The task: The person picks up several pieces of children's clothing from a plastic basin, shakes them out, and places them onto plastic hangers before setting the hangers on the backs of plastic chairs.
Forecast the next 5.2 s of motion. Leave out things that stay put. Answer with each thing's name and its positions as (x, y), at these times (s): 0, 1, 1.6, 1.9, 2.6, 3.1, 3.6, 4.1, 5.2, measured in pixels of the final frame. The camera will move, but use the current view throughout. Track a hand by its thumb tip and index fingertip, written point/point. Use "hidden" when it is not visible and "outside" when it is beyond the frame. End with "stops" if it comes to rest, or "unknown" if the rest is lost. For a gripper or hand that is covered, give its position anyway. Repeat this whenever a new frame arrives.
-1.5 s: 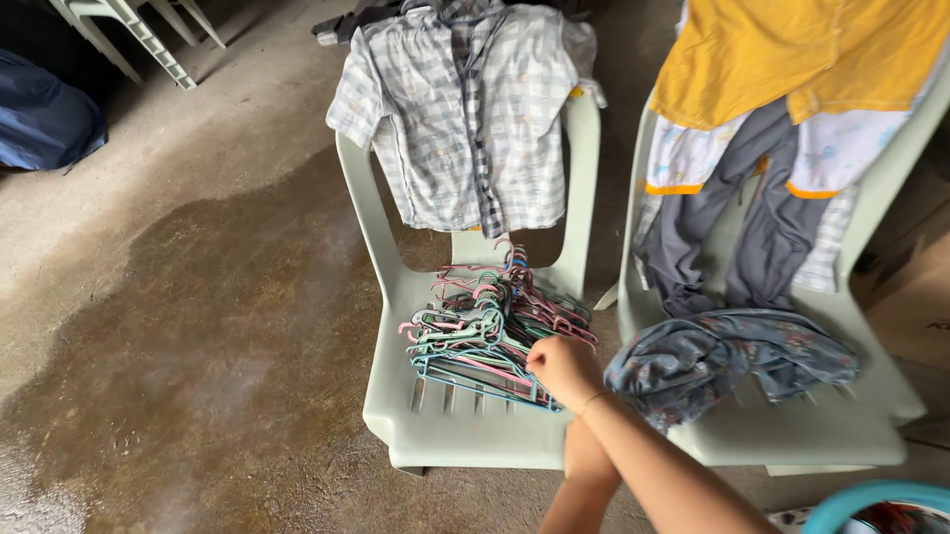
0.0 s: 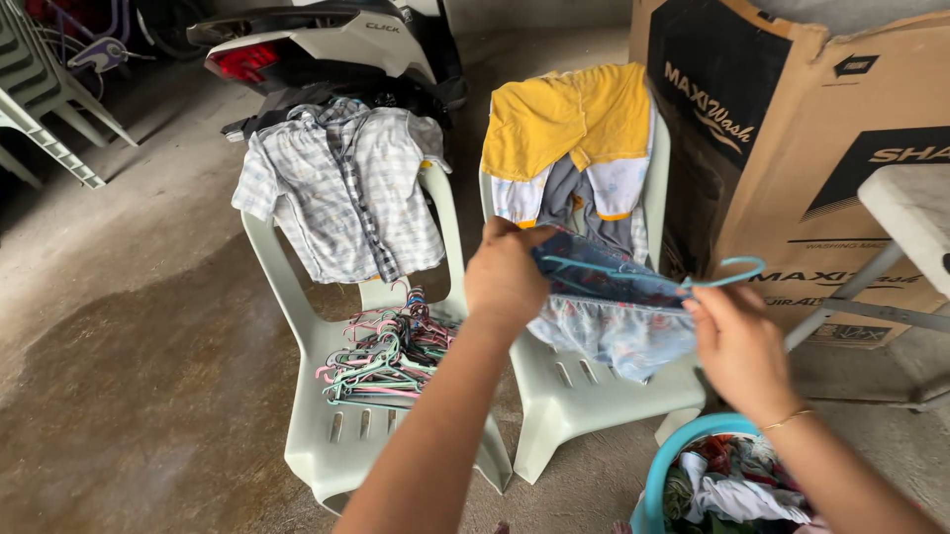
light blue patterned pants: (612, 314) (698, 279) (713, 287) (674, 209) (602, 157) (585, 176) stops
light blue plastic hanger: (638, 276) (751, 196) (757, 172) (706, 29) (616, 32) hidden hidden hidden hidden
left hand: (529, 278)/(550, 244) (599, 157)/(601, 152) (645, 194)/(643, 182) (618, 83)/(613, 76) (537, 82)/(552, 61) (546, 190)/(547, 142) (631, 383)/(646, 351) outside/(706, 503) outside/(713, 467)
right hand: (692, 307)/(688, 291) (855, 210)/(805, 182) (860, 177)/(861, 137) (767, 219)/(818, 160) (686, 62)/(686, 42) (649, 175)/(635, 157) (754, 412)/(742, 398) outside outside

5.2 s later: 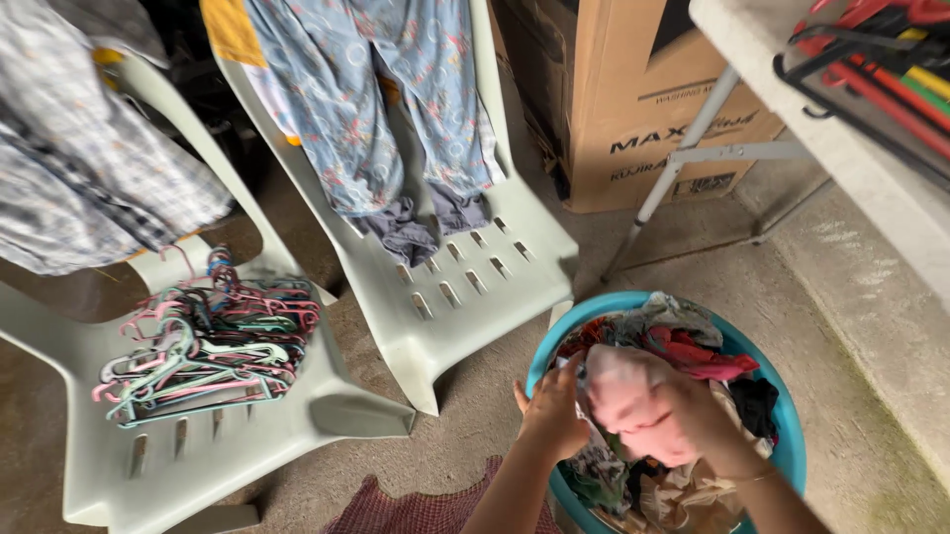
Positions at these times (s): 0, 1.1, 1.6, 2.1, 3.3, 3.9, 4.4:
pink child's T-shirt: (638, 403) (145, 481) outside (224, 438) (275, 514) (122, 528) (143, 468)
left hand: (592, 431)/(579, 354) (2, 384)/(172, 288) outside outside (57, 472)/outside (47, 410)/(42, 391) outside/(5, 337)
right hand: (631, 415)/(637, 413) (410, 341)/(416, 305) (481, 408)/(511, 365) (533, 208)/(490, 156) (302, 310)/(302, 310) (342, 319)/(289, 300) (329, 384)/(327, 376)

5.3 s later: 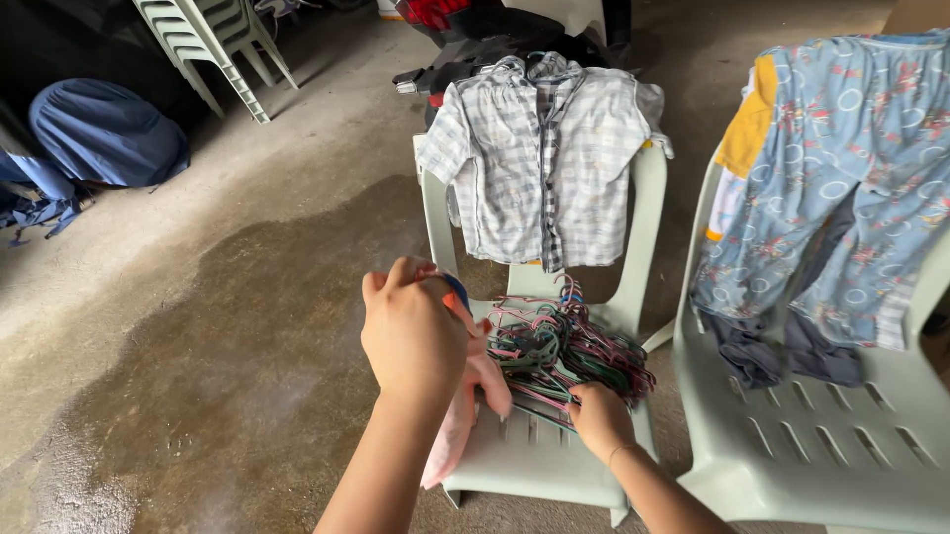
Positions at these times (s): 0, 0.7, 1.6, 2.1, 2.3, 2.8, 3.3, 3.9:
pink child's T-shirt: (468, 393) (482, 394) outside outside outside outside outside (732, 475)
teal green plastic hanger: (546, 393) (558, 433) (921, 418) (829, 447) (847, 400) (864, 423) outside (803, 286)
left hand: (443, 304)/(451, 297) (440, 314)/(458, 304) (599, 412)/(648, 367) (585, 395)/(626, 363) (580, 402)/(629, 363) (689, 414)/(665, 394) (758, 450)/(749, 403) (593, 345)/(592, 317)
right hand: (569, 403)/(571, 391) (569, 437)/(580, 437) (944, 499)/(892, 493) outside outside outside outside outside

